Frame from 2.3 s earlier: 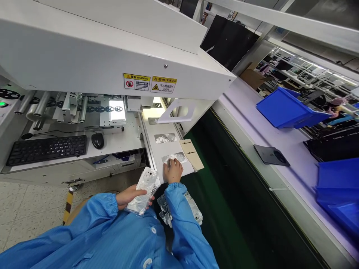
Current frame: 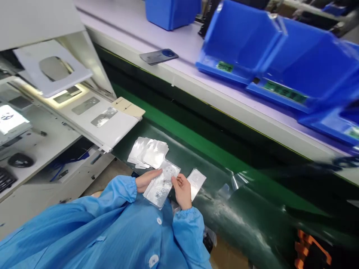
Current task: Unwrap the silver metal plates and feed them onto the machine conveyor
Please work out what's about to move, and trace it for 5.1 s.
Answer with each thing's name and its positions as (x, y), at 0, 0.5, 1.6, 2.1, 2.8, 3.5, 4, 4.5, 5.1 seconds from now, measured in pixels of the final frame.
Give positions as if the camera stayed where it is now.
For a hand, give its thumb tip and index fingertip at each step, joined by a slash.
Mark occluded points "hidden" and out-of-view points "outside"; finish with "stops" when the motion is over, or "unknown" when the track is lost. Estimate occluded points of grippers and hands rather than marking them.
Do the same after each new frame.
silver metal plate: (162, 183) (124, 169) (114, 119) (104, 119) (106, 118) stops
silver metal plate: hidden hidden (85, 160) (87, 159) (184, 178) (155, 153) stops
clear plastic bag: (162, 185) (125, 172) (72, 160) (73, 158) (121, 170) (119, 185) (161, 211) (196, 250) hidden
left hand: (164, 171)/(168, 177) (119, 173)/(135, 175) (70, 158)/(84, 159) (73, 155)/(86, 155) (125, 167)/(134, 167) (125, 185)/(125, 186) (170, 202)/(168, 195) (185, 182)/(183, 180) (182, 180)/(181, 180)
right hand: (171, 176)/(171, 176) (136, 153)/(140, 150) (109, 128)/(114, 124) (98, 125)/(105, 122) (195, 164)/(197, 168) (163, 144)/(162, 143) (171, 203)/(169, 204) (195, 244)/(193, 250) (192, 182)/(192, 183)

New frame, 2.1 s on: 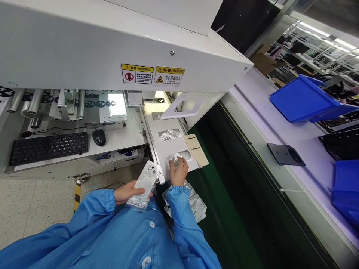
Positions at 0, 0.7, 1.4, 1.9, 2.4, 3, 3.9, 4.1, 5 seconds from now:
silver metal plate: (179, 158) (185, 163) stops
silver metal plate: (144, 185) outside (190, 212) (190, 214) (190, 214) (190, 214) (190, 214) (190, 214) hidden
clear plastic bag: (143, 187) (170, 232) (159, 250) outside outside hidden hidden hidden hidden
silver metal plate: hidden hidden hidden hidden hidden outside outside outside (169, 210)
clear plastic bag: hidden hidden hidden hidden hidden outside outside outside (164, 217)
left hand: (148, 190)/(151, 188) (180, 240)/(178, 232) (166, 258)/(161, 251) outside outside outside outside outside (169, 227)/(170, 220)
right hand: (172, 161)/(176, 157) outside (208, 214)/(206, 210) outside outside outside outside outside (183, 184)/(182, 186)

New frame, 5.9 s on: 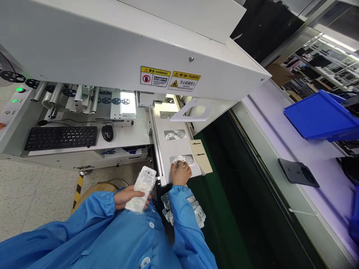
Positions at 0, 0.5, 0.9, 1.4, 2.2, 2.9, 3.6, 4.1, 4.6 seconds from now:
silver metal plate: (141, 189) (151, 193) (174, 204) (198, 240) (185, 225) stops
clear plastic bag: (141, 191) (149, 196) (165, 218) (172, 251) outside outside outside outside hidden
left hand: (148, 194)/(149, 191) (154, 202)/(157, 199) (166, 229)/(167, 228) (177, 266)/(173, 259) outside unknown
right hand: (175, 164)/(178, 162) (173, 167)/(171, 166) (201, 201)/(197, 202) (224, 255)/(217, 250) outside unknown

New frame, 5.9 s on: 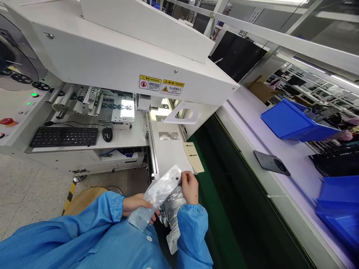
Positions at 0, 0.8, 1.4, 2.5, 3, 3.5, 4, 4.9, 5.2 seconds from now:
silver metal plate: (164, 186) (173, 155) (173, 149) stops
silver metal plate: hidden (136, 195) (149, 195) (182, 224) (188, 229) (188, 229) (188, 229) hidden hidden
clear plastic bag: (146, 209) (135, 196) (148, 196) (154, 219) outside hidden hidden hidden hidden
silver metal plate: hidden hidden hidden hidden outside outside outside (179, 245) (162, 218)
clear plastic bag: hidden hidden hidden hidden outside outside outside (176, 247) (154, 226)
left hand: (154, 207)/(156, 208) (142, 194)/(145, 192) (155, 198)/(158, 197) (162, 224)/(161, 224) outside outside outside (192, 245)/(191, 250) (157, 241)/(158, 244)
right hand: (183, 171)/(181, 175) (167, 158)/(171, 155) (165, 174)/(163, 178) (199, 214)/(201, 211) outside outside outside (214, 259)/(211, 255) (174, 211)/(173, 212)

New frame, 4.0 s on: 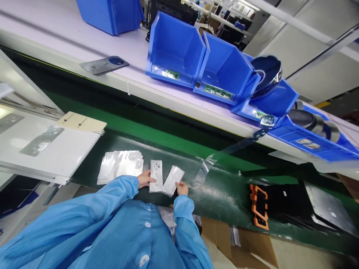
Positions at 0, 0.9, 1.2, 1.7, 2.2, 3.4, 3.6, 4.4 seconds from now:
silver metal plate: (156, 176) (101, 189) (66, 198) (63, 149) (57, 144) (52, 144) stops
silver metal plate: hidden hidden hidden (54, 218) (56, 206) (131, 163) (130, 165) (132, 166)
clear plastic bag: (156, 176) (103, 192) (71, 209) (25, 234) (32, 216) (84, 202) (101, 196) (174, 219)
bagged silver plates: (173, 181) (155, 180) (155, 180) (155, 180) (155, 180) (155, 180) (155, 180) (181, 188)
left hand: (159, 177)/(158, 173) (106, 178)/(118, 178) (67, 217)/(86, 209) (22, 229)/(45, 220) (26, 212)/(50, 205) (79, 198)/(86, 196) (101, 193)/(106, 193) (169, 180)/(167, 178)
right hand: (175, 178)/(177, 182) (133, 162)/(137, 161) (70, 182)/(81, 181) (65, 137)/(76, 137) (50, 155)/(55, 146) (127, 146)/(128, 148) (123, 159)/(123, 156) (180, 188)/(182, 182)

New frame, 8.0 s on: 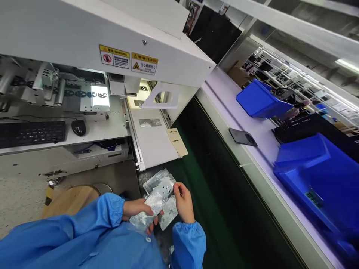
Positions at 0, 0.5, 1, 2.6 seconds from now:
silver metal plate: (157, 200) (177, 203) (166, 195) (166, 195)
silver metal plate: hidden (140, 196) (148, 177) (158, 148)
clear plastic bag: (149, 210) (137, 202) (129, 214) hidden
left hand: (153, 217)/(161, 215) (142, 205)/(151, 200) (135, 213)/(142, 208) (161, 253)/(159, 251)
right hand: (173, 185)/(172, 190) (189, 190)/(189, 196) (162, 160)/(161, 163) unknown

